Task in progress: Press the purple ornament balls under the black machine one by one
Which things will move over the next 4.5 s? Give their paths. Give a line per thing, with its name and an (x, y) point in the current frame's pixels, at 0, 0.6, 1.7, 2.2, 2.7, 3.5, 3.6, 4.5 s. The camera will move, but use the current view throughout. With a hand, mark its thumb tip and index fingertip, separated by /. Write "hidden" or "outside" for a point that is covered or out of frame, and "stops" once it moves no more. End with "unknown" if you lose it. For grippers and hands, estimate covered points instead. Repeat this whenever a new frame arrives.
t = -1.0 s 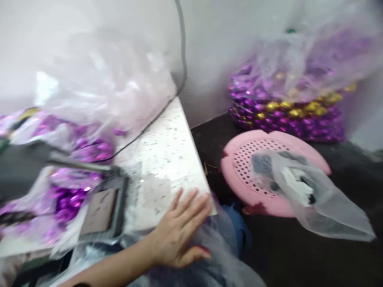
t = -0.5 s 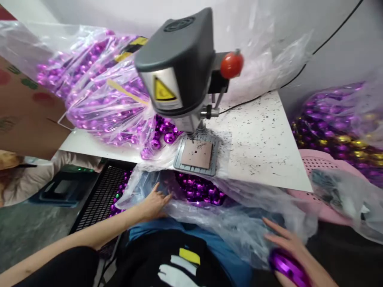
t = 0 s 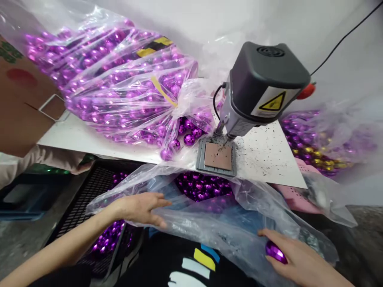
purple faceted ornament ball: (276, 253) (240, 186) (219, 181) (215, 165) (207, 153) (220, 151) stops
press lever with red handle: (306, 91) (306, 91) (306, 91) (306, 91) (306, 91) (306, 91) (306, 91) (286, 153)
clear plastic collecting bag: (209, 215) (210, 194) (225, 191) stops
left hand: (165, 219)/(170, 206) (188, 189)/(193, 184) (214, 176)/(215, 175) (220, 168)/(216, 158) (208, 149)/(206, 149) (225, 157)/(222, 145) stops
right hand: (270, 257)/(257, 236) (237, 192)/(233, 174) (216, 185)/(216, 171) (215, 171)/(216, 157) (237, 165)/(234, 162) (259, 153)/(257, 150) (283, 134)/(283, 130) (267, 149)/(273, 139)

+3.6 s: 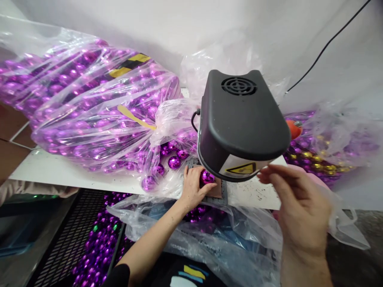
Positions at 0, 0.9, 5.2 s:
press lever with red handle: (293, 130) (275, 205) (269, 206)
right hand: (271, 175)/(271, 166) (253, 194)/(258, 186) (250, 194)/(251, 192)

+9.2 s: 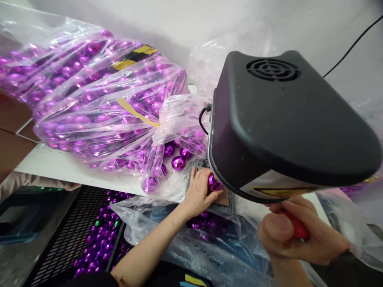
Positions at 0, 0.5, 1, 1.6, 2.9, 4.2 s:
purple faceted ornament ball: (178, 163) (178, 163) (178, 163) (178, 163) (212, 184) (214, 182)
press lever with red handle: (294, 225) hidden hidden (361, 180) (358, 135) (304, 226)
left hand: (220, 191)/(217, 174) (221, 191)/(217, 174) (217, 193)/(216, 177) (182, 167)/(184, 156) (217, 190)/(214, 177) (219, 189)/(219, 176)

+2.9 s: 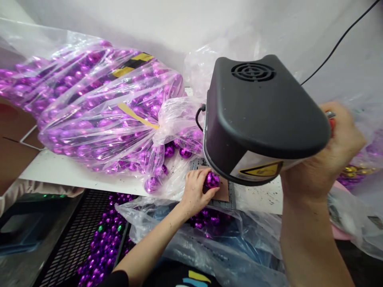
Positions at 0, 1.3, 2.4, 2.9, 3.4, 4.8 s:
press lever with red handle: (330, 124) (294, 210) (270, 206) (327, 179) hidden (332, 167)
left hand: (217, 187)/(213, 174) (219, 185)/(219, 173) (220, 186)/(217, 172) (217, 194)/(214, 177) (166, 175)/(168, 166) (175, 172)/(175, 159)
right hand: (301, 109)/(290, 125) (265, 189)/(271, 185) (251, 190)/(251, 190) (305, 171)/(293, 159) unknown

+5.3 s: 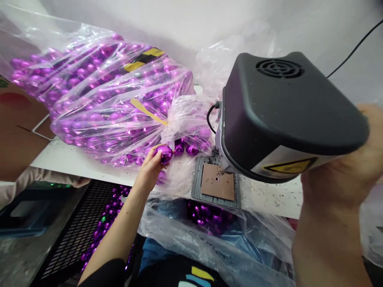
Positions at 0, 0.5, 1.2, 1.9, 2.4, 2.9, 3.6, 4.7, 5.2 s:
purple faceted ornament ball: (164, 155) (198, 178) (212, 176) (220, 178) (220, 178) (220, 178) (221, 177) hidden hidden
purple faceted ornament ball: (161, 177) (161, 177) (161, 177) (161, 177) (161, 177) (161, 177) (161, 177) (167, 177) (173, 173)
press lever with red handle: hidden hidden (358, 120) (358, 120) (319, 208) (304, 210) (277, 203) (320, 185) (360, 169)
left hand: (161, 151)/(165, 146) (191, 171)/(196, 165) (216, 180)/(212, 169) (225, 182)/(223, 173) (225, 186)/(226, 173) (226, 186)/(226, 172) (225, 185)/(224, 171) (165, 174)/(162, 170) (190, 169)/(198, 165)
right hand: (329, 111)/(310, 121) (335, 110)/(310, 120) (325, 106)/(311, 121) (322, 106)/(311, 121) (281, 188)/(290, 180) (275, 193)/(276, 192) (258, 189)/(261, 185) (330, 154)/(311, 157) (332, 154)/(313, 156)

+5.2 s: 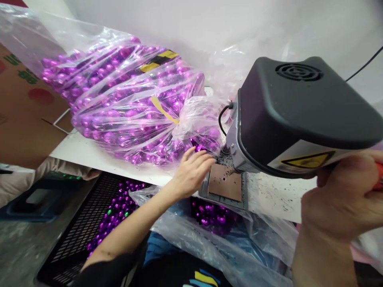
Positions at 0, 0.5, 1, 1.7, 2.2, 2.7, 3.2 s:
purple faceted ornament ball: (181, 171) (186, 168) (199, 167) (214, 172) (223, 176) (228, 177) (228, 178)
press lever with red handle: (377, 170) (382, 169) outside (374, 127) (372, 126) (373, 127) (333, 206)
left hand: (200, 167)/(208, 163) (182, 171)/(190, 164) (193, 159)/(201, 162) (218, 173)/(215, 164) (228, 183)/(226, 169) (233, 185)/(229, 170) (232, 185)/(232, 173)
right hand: (348, 154)/(328, 157) (352, 150)/(332, 152) (347, 130)/(331, 143) (342, 106)/(332, 126) (342, 106)/(333, 125) (346, 110)/(330, 127) (301, 187)/(302, 180)

